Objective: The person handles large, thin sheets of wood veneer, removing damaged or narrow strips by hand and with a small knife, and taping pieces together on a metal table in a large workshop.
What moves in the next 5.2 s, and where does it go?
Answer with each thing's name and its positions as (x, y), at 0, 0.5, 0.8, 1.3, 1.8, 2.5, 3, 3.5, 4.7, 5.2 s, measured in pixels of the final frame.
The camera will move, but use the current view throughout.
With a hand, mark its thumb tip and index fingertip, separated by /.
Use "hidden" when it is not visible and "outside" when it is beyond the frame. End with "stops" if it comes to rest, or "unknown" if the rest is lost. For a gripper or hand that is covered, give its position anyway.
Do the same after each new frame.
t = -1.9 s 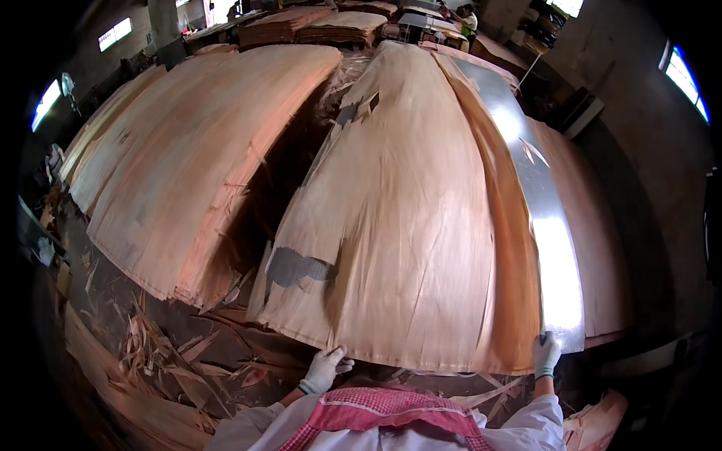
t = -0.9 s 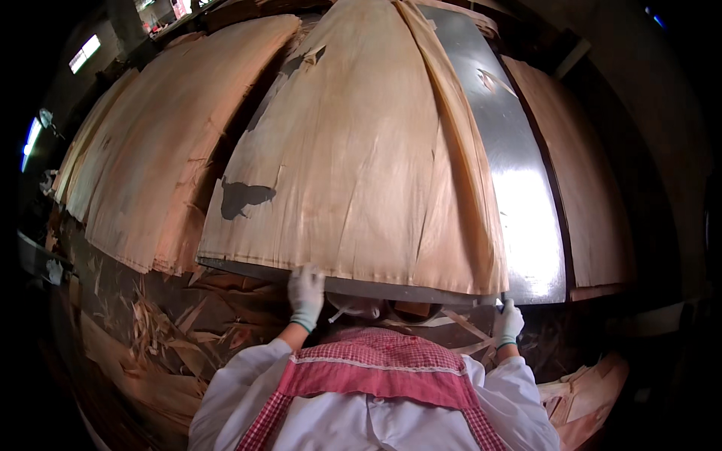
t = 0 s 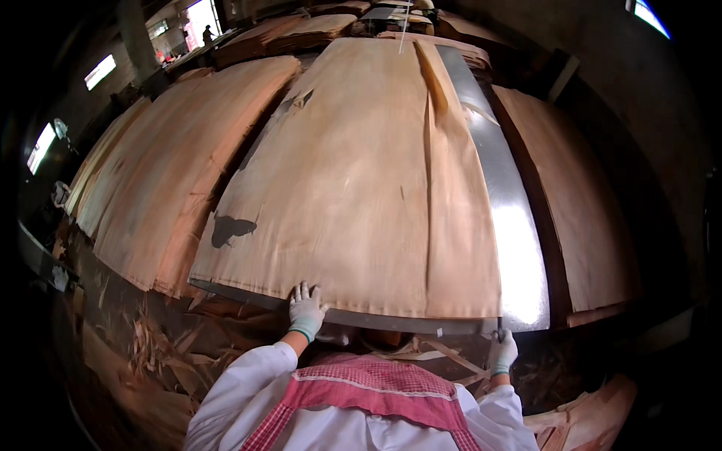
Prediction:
large veneer sheet with holes: (355, 175) (380, 176) (356, 159) stops
long bamboo stick: (499, 316) (493, 203) (415, 192) (345, 191) (326, 191) (323, 155) stops
ragged veneer offcut: hidden hidden hidden hidden hidden outside outside outside (514, 434) (347, 216)
small knife: hidden hidden (439, 316) hidden hidden hidden hidden outside hidden hidden
left hand: (327, 306)/(317, 286) (345, 302)/(338, 281) (391, 291)/(392, 295) (318, 312)/(315, 313) (308, 300)/(302, 303) (365, 292)/(374, 276) (384, 330)/(392, 311) (473, 442)/(482, 437) (492, 445)/(505, 444) (249, 142)/(270, 132)
right hand: (497, 335)/(502, 337) (494, 326)/(495, 324) (436, 323)/(433, 318) (494, 312)/(491, 319) (501, 313)/(499, 319) (401, 447)/(397, 447) outside outside outside outside

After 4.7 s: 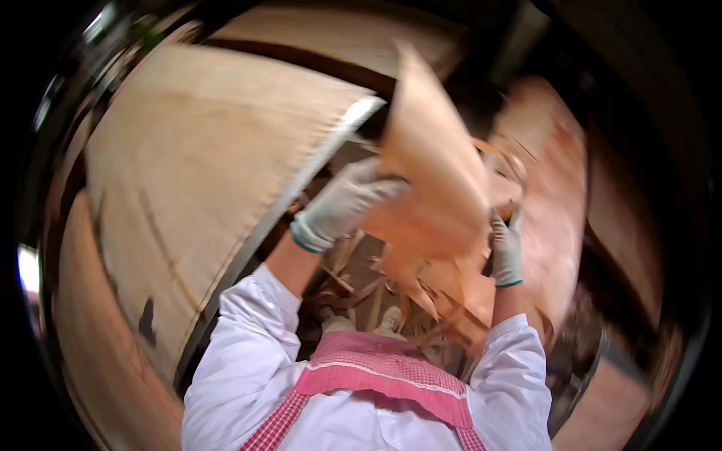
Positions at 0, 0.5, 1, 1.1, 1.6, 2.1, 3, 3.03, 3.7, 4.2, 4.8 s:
ragged veneer offcut: (434, 169) (150, 201) (148, 161) (127, 151) (121, 290) (146, 303) (147, 319) (147, 318) (152, 294) (155, 277) (130, 151)
left hand: (396, 185)/(411, 172) (69, 233)/(74, 216) (80, 165)/(87, 161) (79, 167)/(87, 169) (118, 303)/(118, 293) (134, 327)/(133, 321) (134, 340)/(127, 340) (134, 338)/(128, 338) (138, 318)/(129, 314) (136, 299)/(130, 294) (94, 148)/(94, 146)
right hand: (489, 213)/(508, 205) (497, 237)/(500, 229) (236, 164)/(236, 144) (232, 184)/(232, 169) (255, 217)/(253, 214) (242, 236)/(240, 235) (236, 274)/(233, 273) (236, 274)/(233, 273) (257, 232)/(254, 228) (259, 219)/(256, 216) (308, 108)/(305, 103)

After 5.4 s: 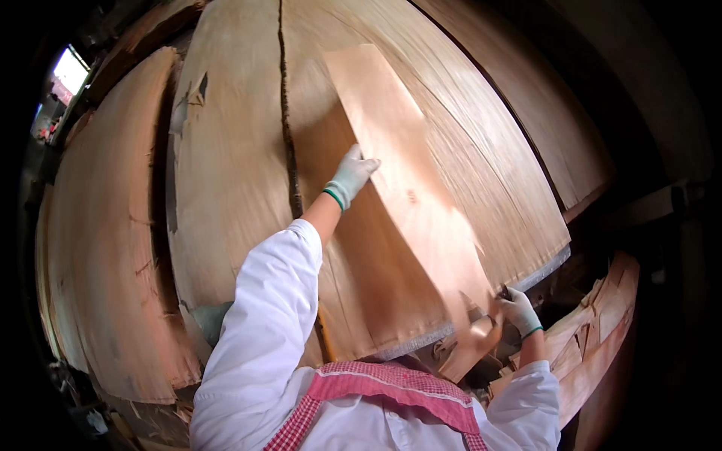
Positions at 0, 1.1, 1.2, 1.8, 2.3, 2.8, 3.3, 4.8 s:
ragged veneer offcut: (408, 186) (388, 185) (387, 185) (386, 192) (394, 207) (378, 195) (463, 258) (573, 384)
small knife: (504, 293) (410, 214) (445, 248) (429, 245) (452, 234) (410, 227) (557, 293) (523, 386)
left hand: (380, 159)/(376, 152) (389, 156)/(387, 139) (388, 153)/(387, 135) (385, 160)/(383, 133) (388, 173)/(391, 167) (376, 163)/(376, 159) (433, 202)/(457, 183) (485, 301)/(483, 301)
right hand: (501, 297)/(499, 297) (415, 228)/(420, 226) (448, 256)/(453, 255) (429, 246)/(436, 250) (449, 245)/(458, 241) (413, 238)/(424, 235) (550, 302)/(551, 294) (525, 374)/(518, 372)

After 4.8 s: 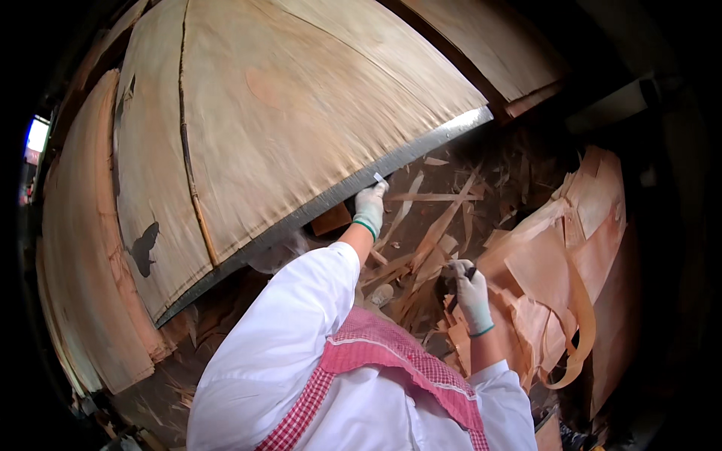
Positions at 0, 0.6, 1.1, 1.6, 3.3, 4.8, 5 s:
small knife: (463, 284) (390, 150) (361, 73) (430, 186) hidden (304, 58) (311, 57)
white tape strip: (380, 179) (352, 139) (305, 83) (371, 225) (323, 123) (254, 71) (247, 72)
left hand: (383, 181)/(385, 184) (334, 120)/(332, 112) (316, 90)/(310, 85) (347, 243)/(347, 240) (296, 133)/(279, 133) (266, 73)/(255, 69) (249, 83)/(243, 78)
right hand: (459, 264)/(452, 265) (381, 152)/(375, 151) (346, 78)/(324, 73) (425, 194)/(420, 195) (356, 111)/(360, 115) (269, 65)/(278, 65) (273, 67)/(279, 69)

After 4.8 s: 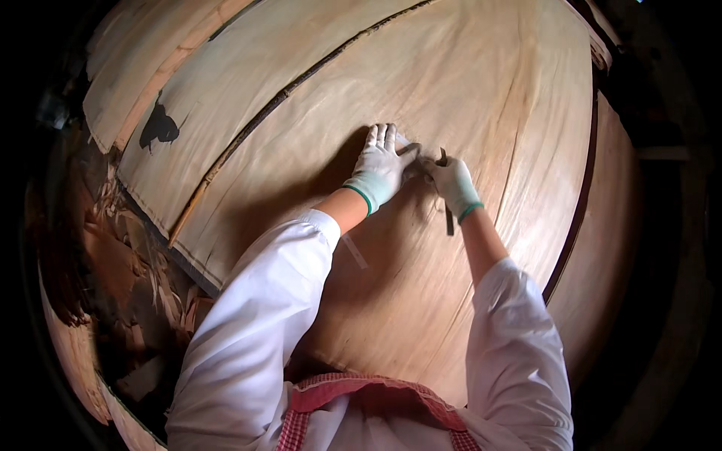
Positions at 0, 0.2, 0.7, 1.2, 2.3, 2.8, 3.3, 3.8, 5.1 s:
small knife: (448, 209) (445, 232) (436, 266) (434, 328) (257, 303) (256, 282) hidden hidden hidden
white tape strip: (406, 144) (394, 144) (390, 142) (390, 142) (390, 142) hidden hidden hidden hidden
left hand: (408, 166)/(410, 144) (381, 155)/(387, 139) (385, 211)/(392, 194) (380, 247)/(380, 226) (231, 264)/(231, 246) (183, 349)/(186, 345) (138, 352)/(142, 349) (112, 339)/(115, 338) (83, 290)/(84, 287)
right hand: (421, 164)/(428, 172) (413, 184)/(414, 190) (404, 232)/(409, 237) (422, 282)/(420, 283) (235, 263)/(242, 267) (222, 228)/(228, 219) (152, 304)/(156, 295) (115, 290)/(121, 289) (78, 286)/(80, 278)

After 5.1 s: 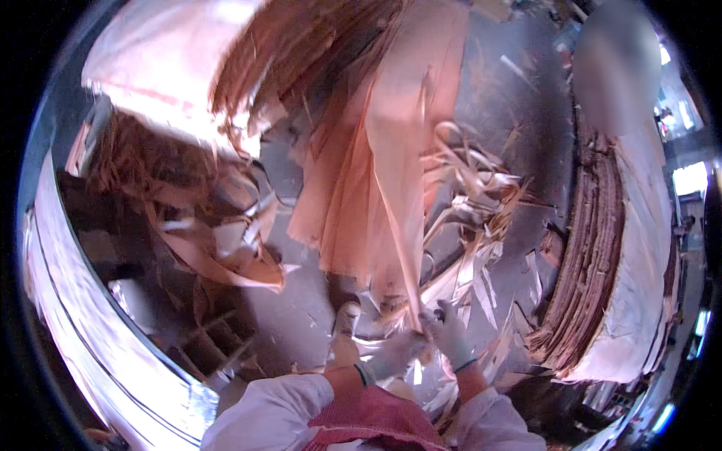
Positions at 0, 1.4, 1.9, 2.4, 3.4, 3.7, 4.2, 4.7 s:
small knife: hidden hidden (480, 448) outside hidden hidden hidden outside
long veneer strip: (400, 180) outside (557, 427) (604, 356) outside outside outside outside
right hand: (427, 321)/(440, 314) outside outside/(482, 442) outside unknown

